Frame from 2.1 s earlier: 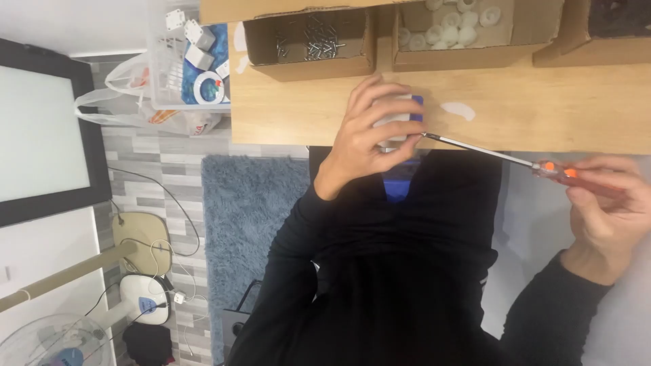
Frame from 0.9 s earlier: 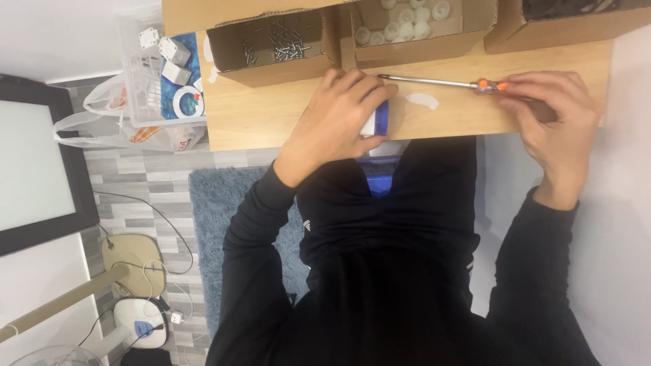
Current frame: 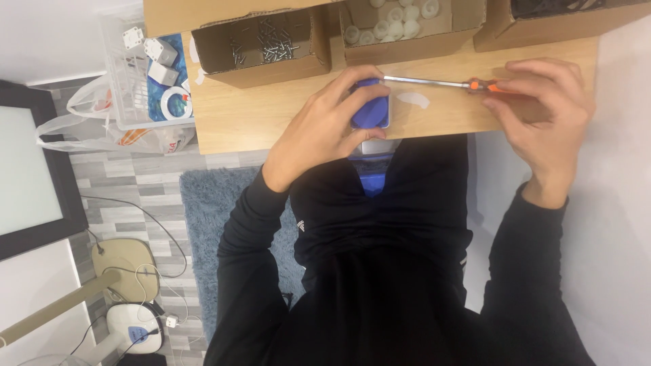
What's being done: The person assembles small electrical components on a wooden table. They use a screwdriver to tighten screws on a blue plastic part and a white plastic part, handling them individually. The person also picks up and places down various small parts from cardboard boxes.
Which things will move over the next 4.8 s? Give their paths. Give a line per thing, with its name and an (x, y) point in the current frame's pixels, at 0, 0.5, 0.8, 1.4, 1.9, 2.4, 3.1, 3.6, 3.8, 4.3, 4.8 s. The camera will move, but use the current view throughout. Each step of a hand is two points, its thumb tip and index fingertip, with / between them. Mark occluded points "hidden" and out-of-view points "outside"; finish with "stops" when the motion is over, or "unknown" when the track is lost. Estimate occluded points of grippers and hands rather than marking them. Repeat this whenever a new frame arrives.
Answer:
orange-handled screwdriver: (466, 84) (492, 82) (492, 82) (492, 82) (492, 82) (472, 78) outside hidden hidden hidden hidden
blue flip-lid socket with black back: (370, 105) (380, 115) (392, 127) (354, 112) (307, 102) outside hidden hidden hidden hidden hidden
black rubber gasket: hidden hidden (411, 131) (452, 100) hidden hidden hidden hidden hidden hidden hidden
left hand: (386, 133)/(385, 92) (396, 151)/(390, 103) (410, 170)/(405, 118) (378, 148)/(345, 99) (306, 154)/(278, 88) (11, 80)/(180, 149) unknown
right hand: (484, 88)/(501, 85) (410, 107)/(414, 82) (410, 107)/(406, 91) (488, 88)/(489, 91) (579, 16)/(589, 2) (421, 82)/(423, 77) outside outside outside outside outside

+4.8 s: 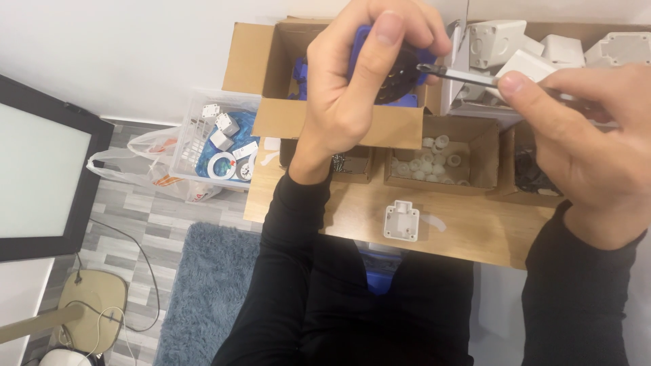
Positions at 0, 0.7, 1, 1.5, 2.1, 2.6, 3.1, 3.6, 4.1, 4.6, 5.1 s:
orange-handled screwdriver: (544, 93) (541, 91) (540, 105) (545, 113) (548, 125) (554, 118) (547, 122) (559, 121) (558, 123) (569, 116) (549, 120)
blue flip-lid socket with black back: (395, 64) (400, 65) (393, 68) (381, 72) (391, 87) (396, 84) (399, 83) (387, 82) (394, 82) (405, 80) (399, 85)
left hand: (392, 19)/(423, 45) (398, 18)/(429, 51) (391, 23)/(421, 50) (367, 28)/(406, 47) (386, 45)/(422, 65) (389, 35)/(427, 61) (388, 39)/(426, 58) (371, 31)/(412, 52) (385, 32)/(420, 56) (393, 21)/(436, 54) (377, 48)/(419, 57)
right hand: (532, 72)/(511, 75) (527, 68)/(504, 80) (527, 70)/(484, 87) (538, 79)/(500, 98) (524, 84)/(480, 100) (564, 77)/(482, 92) (507, 87)/(473, 93) (533, 82)/(500, 94) (515, 76)/(475, 95) (583, 91)/(479, 91) (490, 94)/(475, 97)

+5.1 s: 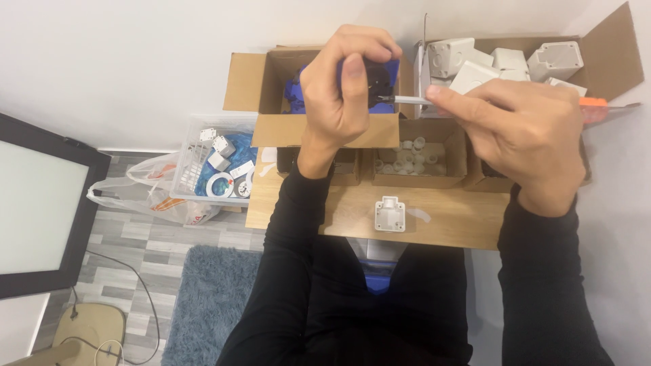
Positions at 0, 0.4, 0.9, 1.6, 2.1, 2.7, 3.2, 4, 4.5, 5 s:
orange-handled screwdriver: (488, 104) (498, 98) (492, 104) (484, 82) (524, 79) (486, 124) (468, 120) (543, 89) (482, 139) (464, 141)
blue flip-lid socket with black back: (370, 81) (357, 74) (369, 83) (368, 63) (400, 64) (419, 67) (422, 80) (426, 101) (417, 105) (410, 98)
left hand: (351, 55)/(383, 61) (332, 43)/(367, 49) (359, 50)/(389, 63) (362, 49)/(384, 39) (414, 90)/(410, 34) (399, 41)/(451, 24) (409, 60)/(444, 38) (409, 62)/(465, 60) (401, 61)/(456, 59) (402, 83)/(447, 50)
right hand: (446, 90)/(434, 93) (480, 77)/(472, 77) (458, 75)/(434, 87) (463, 68)/(462, 58) (495, 55)/(491, 45) (416, 110)/(464, 45) (425, 82)/(437, 54) (507, 77)/(470, 71) (405, 139)/(441, 72) (404, 114)/(429, 77)

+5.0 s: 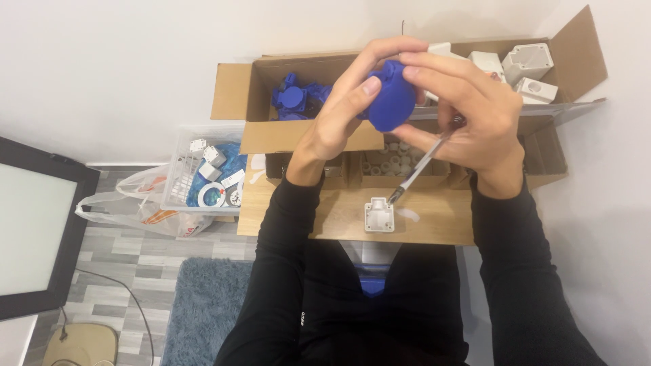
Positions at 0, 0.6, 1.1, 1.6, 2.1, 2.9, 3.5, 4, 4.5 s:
orange-handled screwdriver: (445, 136) (476, 138) (471, 138) (483, 129) (489, 126) (494, 121) (493, 123) (491, 124) (509, 121)
blue flip-lid socket with black back: (390, 97) (399, 88) (398, 91) (402, 88) (401, 82) (412, 83) (411, 78) stops
left hand: (380, 81)/(422, 50) (426, 119)/(407, 44) (394, 94)/(408, 46) (415, 121)/(403, 53) (396, 90)/(404, 44) (400, 98)/(408, 40) (411, 114)/(408, 38) (400, 100)/(405, 46) (403, 104)/(402, 54)
right hand: (386, 113)/(407, 76) (434, 111)/(435, 56) (425, 83)/(429, 75) (426, 89)/(434, 56) (416, 98)/(430, 74) (442, 76)/(443, 61) (427, 86)/(444, 48) (436, 92)/(437, 49) (433, 83)/(443, 55)

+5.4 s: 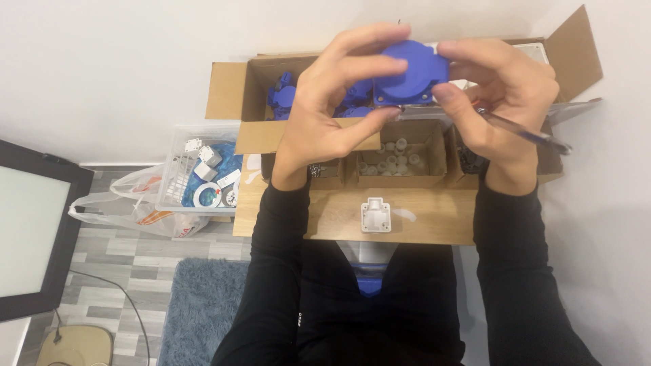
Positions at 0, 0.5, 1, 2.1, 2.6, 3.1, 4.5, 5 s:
orange-handled screwdriver: (500, 122) (494, 126) (493, 128) (436, 155) (449, 161) (447, 246) (455, 207) (458, 204)
blue flip-lid socket with black back: (410, 73) (406, 70) (408, 76) (324, 34) hidden hidden hidden hidden
left hand: (400, 104)/(401, 68) (392, 88)/(400, 54) (396, 104)/(395, 79) (329, 30)/(332, 8) (341, 64)/(326, 47) (362, 207)/(354, 194) (380, 227)/(361, 192) (376, 229)/(355, 189)
right hand: (436, 78)/(447, 47) (445, 81)/(448, 31) (434, 84)/(438, 60) (397, 163)/(392, 143) (416, 170)/(414, 149) (413, 255)/(407, 236) (426, 197)/(429, 194) (426, 196)/(431, 192)

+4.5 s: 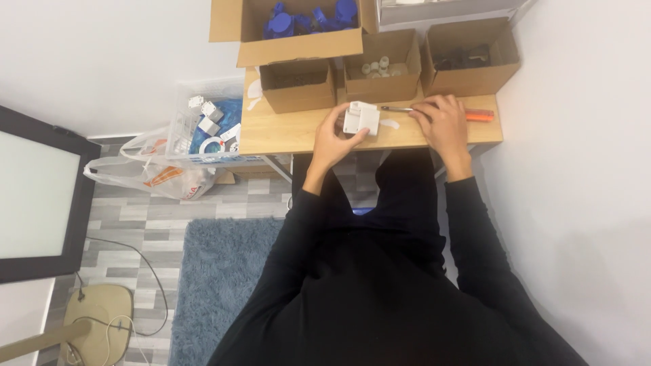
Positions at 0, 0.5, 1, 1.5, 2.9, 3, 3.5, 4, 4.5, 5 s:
white plastic socket housing: (361, 119) (360, 116) (360, 115) (361, 118) (374, 114) (375, 115) (369, 117) stops
left hand: (370, 134)/(352, 106) (366, 136)/(346, 104) (365, 138)/(347, 104) (365, 141)/(348, 106) (375, 137)/(366, 99) (378, 136)/(370, 97) (370, 130)/(369, 100) (370, 135)/(364, 95) (367, 132)/(361, 96) (360, 127)/(361, 106)
right hand: (410, 110)/(413, 109) (410, 109)/(415, 106) (411, 110)/(415, 103) (413, 109)/(416, 105) (375, 139)/(383, 104) (377, 136)/(386, 105) (369, 135)/(373, 102) (379, 118)/(377, 97) (377, 126)/(382, 98) (380, 125)/(383, 98)

